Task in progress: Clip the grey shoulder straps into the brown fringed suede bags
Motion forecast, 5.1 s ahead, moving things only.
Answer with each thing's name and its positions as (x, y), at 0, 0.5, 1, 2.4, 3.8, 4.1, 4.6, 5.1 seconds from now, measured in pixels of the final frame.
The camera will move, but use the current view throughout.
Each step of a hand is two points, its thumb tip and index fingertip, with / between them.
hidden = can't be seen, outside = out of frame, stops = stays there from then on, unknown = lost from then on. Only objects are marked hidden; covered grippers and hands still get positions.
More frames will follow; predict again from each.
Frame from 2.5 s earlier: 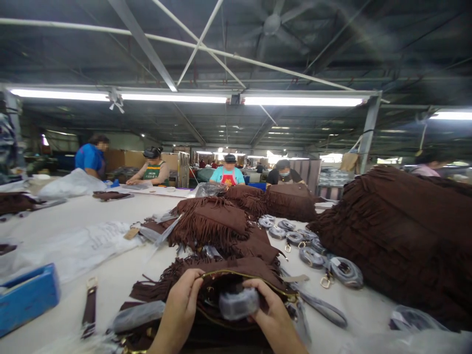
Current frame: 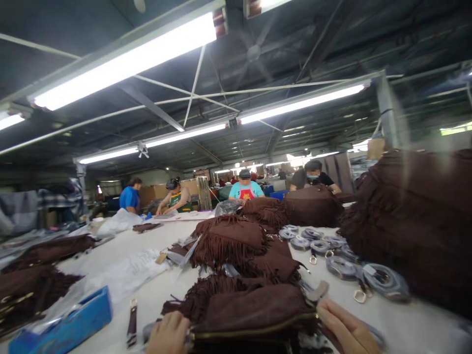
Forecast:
brown fringed suede bag: (251, 315) (233, 274) (149, 233) stops
brown fringed suede bag: hidden hidden (238, 310) (236, 300) (210, 304) (207, 299) stops
left hand: (188, 336)/(197, 325) (177, 225)/(189, 237) (194, 303)/(202, 294) (266, 348)/outside outside outside outside outside

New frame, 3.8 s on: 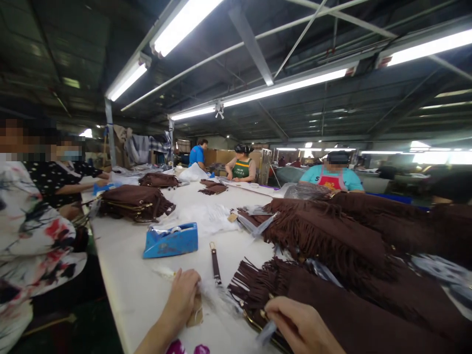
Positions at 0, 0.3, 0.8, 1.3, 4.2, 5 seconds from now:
brown fringed suede bag: (324, 310) (319, 300) (319, 300) (319, 300) (383, 333) (383, 339)
left hand: (192, 287)/(201, 287) (193, 286)/(202, 287) (193, 289)/(202, 289) (194, 284)/(204, 282) (322, 334)/(343, 329) (337, 285)/(329, 295)
right hand: (262, 304)/(259, 317) (224, 283)/(220, 287) (240, 280)/(237, 288) (219, 283)/(215, 287) outside unknown

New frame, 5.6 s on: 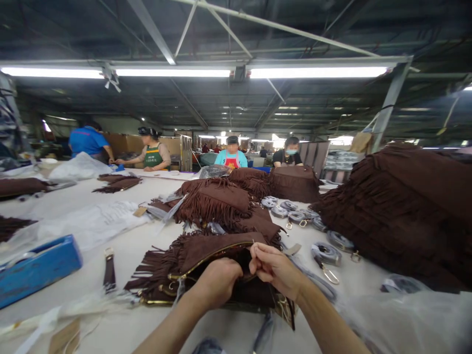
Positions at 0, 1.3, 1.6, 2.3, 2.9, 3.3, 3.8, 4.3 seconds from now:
brown fringed suede bag: (214, 260) (220, 259) (221, 258) (218, 259) (226, 259) (222, 256) (222, 257) (227, 252)
coiled grey shoulder strap: (209, 348) (209, 348) (209, 348) (209, 348) (211, 352) (221, 312) (236, 305) (238, 299)
right hand: (253, 249)/(255, 259) (267, 267)/(266, 279) (263, 263)/(259, 270) (249, 257)/(243, 260) (255, 259)/(252, 262) (253, 258)/(251, 264) (252, 260)/(248, 263) (260, 249)/(254, 250)

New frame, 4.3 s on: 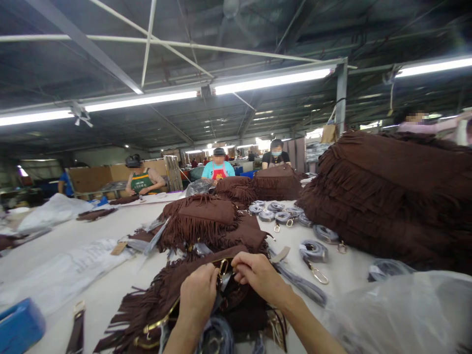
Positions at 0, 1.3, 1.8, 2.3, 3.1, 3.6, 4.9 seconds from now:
brown fringed suede bag: (203, 280) (201, 283) (199, 283) (197, 285) (194, 288) (202, 289) (190, 297)
coiled grey shoulder strap: (215, 336) (221, 336) (219, 335) (219, 338) (216, 348) (207, 344) hidden
left hand: (215, 271)/(216, 286) (230, 275)/(230, 287) (229, 274)/(228, 285) (230, 275)/(229, 287) (225, 277)/(228, 283) (180, 295)/(185, 300) unknown
right hand: (236, 268)/(231, 272) (229, 268)/(231, 279) (231, 267)/(231, 274) (230, 267)/(232, 274) (232, 269)/(227, 277) outside (245, 300)/(237, 290)

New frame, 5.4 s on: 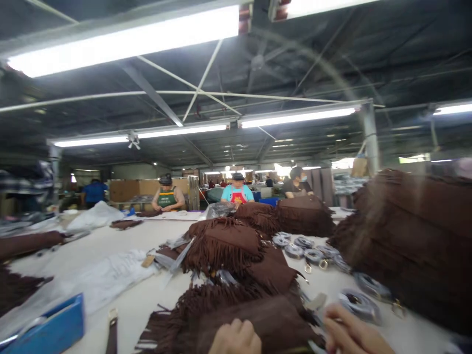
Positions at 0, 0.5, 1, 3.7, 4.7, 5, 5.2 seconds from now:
brown fringed suede bag: (187, 247) (164, 195) (145, 224) stops
brown fringed suede bag: hidden (231, 330) (239, 328) (209, 322) (202, 327) stops

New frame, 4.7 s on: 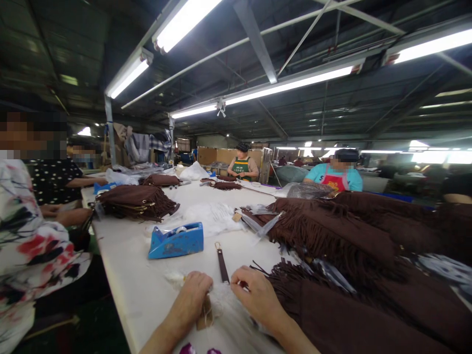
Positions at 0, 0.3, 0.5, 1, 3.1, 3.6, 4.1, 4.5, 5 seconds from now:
brown fringed suede bag: (336, 315) (336, 315) (336, 315) (336, 315) hidden outside stops
right hand: (239, 285)/(233, 291) (253, 280)/(252, 291) (249, 279)/(247, 291) (244, 291)/(242, 299) outside outside outside outside outside

